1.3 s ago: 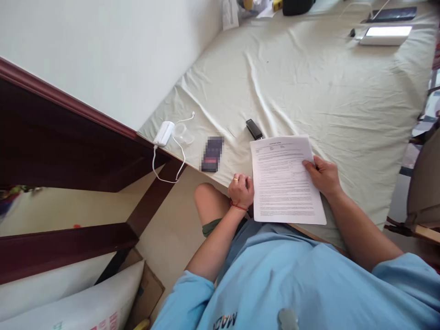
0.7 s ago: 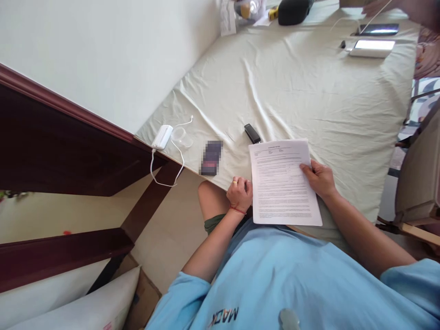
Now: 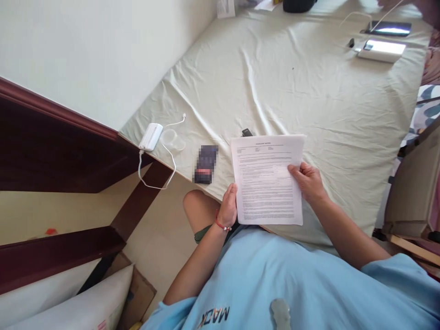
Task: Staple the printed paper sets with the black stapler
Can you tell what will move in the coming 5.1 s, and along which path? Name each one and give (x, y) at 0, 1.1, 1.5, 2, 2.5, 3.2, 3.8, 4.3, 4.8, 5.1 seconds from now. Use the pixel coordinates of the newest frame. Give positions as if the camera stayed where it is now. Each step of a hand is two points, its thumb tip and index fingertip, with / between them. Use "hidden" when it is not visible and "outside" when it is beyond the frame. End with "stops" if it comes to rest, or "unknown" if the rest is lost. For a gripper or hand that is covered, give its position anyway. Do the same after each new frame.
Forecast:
stack of printed white papers: (268, 180) (270, 183) (268, 183) (280, 180) (281, 185) (280, 188) (275, 185) (274, 184) (285, 180) (277, 186)
left hand: (236, 184)/(247, 183) (246, 189)/(249, 188) (250, 188)/(248, 184) (247, 186)/(248, 183) (251, 189)/(246, 184) (243, 186)/(243, 184) (245, 188)/(246, 193) (242, 185)/(243, 186) (243, 186)/(245, 186) (250, 190)/(248, 196)
right hand: (288, 165)/(284, 165) (291, 168)/(293, 173) (292, 167)/(300, 175) (321, 156)/(324, 163) (308, 163)/(309, 160) (302, 167)/(303, 163) (297, 164)/(299, 159) (297, 170)/(298, 168) (324, 161)/(327, 156) (293, 165)/(293, 163)

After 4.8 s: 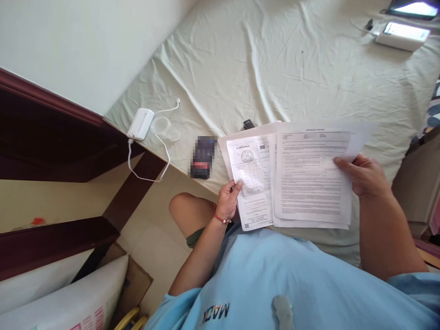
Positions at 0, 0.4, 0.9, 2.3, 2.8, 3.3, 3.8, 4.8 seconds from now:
stack of printed white papers: (289, 177) (279, 183) (289, 179) (291, 178) (282, 175) (273, 173) (284, 173) (278, 173)
left hand: (244, 182)/(245, 182) (250, 187)/(248, 192) (246, 189)/(247, 185) (250, 185)/(245, 183) (244, 183)/(235, 171) (245, 184)/(246, 185) stops
right hand: (332, 159)/(335, 154) (298, 162)/(298, 159) (322, 159)/(329, 150) (331, 157)/(333, 149) (309, 156)/(310, 147) (296, 155)/(299, 147) (320, 156)/(323, 151) (309, 157)/(311, 161)

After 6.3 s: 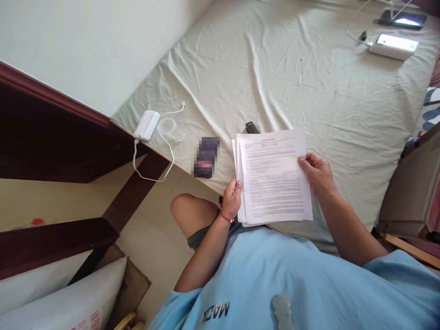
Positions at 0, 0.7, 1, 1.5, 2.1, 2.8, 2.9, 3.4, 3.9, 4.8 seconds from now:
stack of printed white papers: (273, 177) (269, 177) (270, 180) (269, 182) (272, 182) (269, 182) (269, 182) (270, 182) (277, 190) (270, 187)
left hand: (242, 180)/(243, 188) (242, 181)/(243, 189) (243, 182)/(245, 189) (243, 182)/(245, 189) (242, 182)/(244, 188) (245, 183)/(246, 185) (244, 183)/(245, 186) (244, 183)/(245, 186) (252, 195)/(252, 199) (246, 195)/(253, 192)
right hand: (297, 159)/(299, 161) (296, 155)/(301, 143) (264, 134)/(253, 129) (251, 136)/(248, 140) (248, 138)/(247, 144) (246, 135)/(242, 141) (246, 136)/(242, 141) (244, 137)/(240, 141) (255, 144)/(250, 148) (270, 131)/(266, 128)

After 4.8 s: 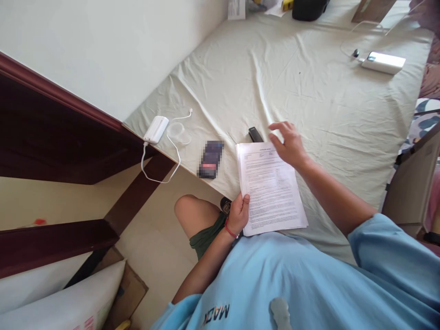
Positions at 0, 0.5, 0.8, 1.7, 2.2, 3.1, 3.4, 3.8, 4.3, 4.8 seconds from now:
stack of printed white papers: (271, 188) (281, 186) (278, 181) (274, 189) (277, 190) (275, 197) (280, 195) (280, 195) (278, 195) (278, 189)
left hand: (249, 195)/(255, 193) (254, 190)/(262, 188) (252, 186)/(258, 183) (249, 181)/(256, 180) (252, 182)/(258, 181) (247, 181)/(252, 184) (253, 178)/(255, 182) (253, 180)/(255, 184) (249, 182)/(252, 185) (252, 175)/(254, 180)
right hand: (271, 135)/(268, 133) (305, 163)/(296, 166) (299, 161)/(293, 165) (301, 155)/(294, 154) (288, 150)/(282, 144) (276, 149)/(276, 154) (279, 147)/(278, 152) (277, 146)/(276, 150) (271, 144)/(270, 149) (274, 142)/(273, 147)

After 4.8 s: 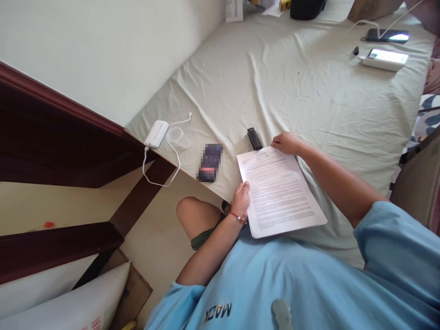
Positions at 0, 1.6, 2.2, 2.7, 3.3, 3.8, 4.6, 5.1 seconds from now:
stack of printed white papers: (278, 192) (291, 196) (274, 169) (268, 171) (271, 170) (271, 170) (285, 165) (277, 172)
left hand: (251, 178)/(253, 183) (265, 182)/(272, 186) (248, 181)/(252, 179) (247, 185)/(250, 187) (245, 186)/(247, 190) (247, 187)/(247, 190) (246, 186)/(246, 186) (248, 184)/(242, 184)

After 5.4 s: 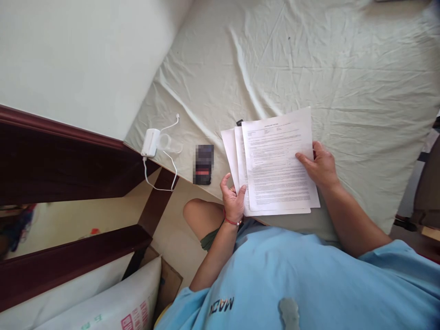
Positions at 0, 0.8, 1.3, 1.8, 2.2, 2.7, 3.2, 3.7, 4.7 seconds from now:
stack of printed white papers: (274, 165) (275, 166) (277, 166) (278, 166) (282, 161) (278, 164) (288, 155) (278, 167) (274, 173)
left hand: (245, 184)/(229, 174) (244, 186)/(237, 176) (245, 188)/(232, 173) (246, 186)/(240, 176) (245, 184)/(246, 179) (245, 183)/(244, 185) (240, 183)/(244, 186) (245, 185)/(244, 194) (253, 191)/(252, 192)
right hand: (295, 153)/(302, 151) (297, 153)/(297, 148) (294, 155)/(294, 151) (297, 152)/(298, 149) (302, 150)/(303, 146) (296, 153)/(295, 149) (316, 140)/(317, 135) (297, 152)/(298, 147) (286, 162)/(284, 155)

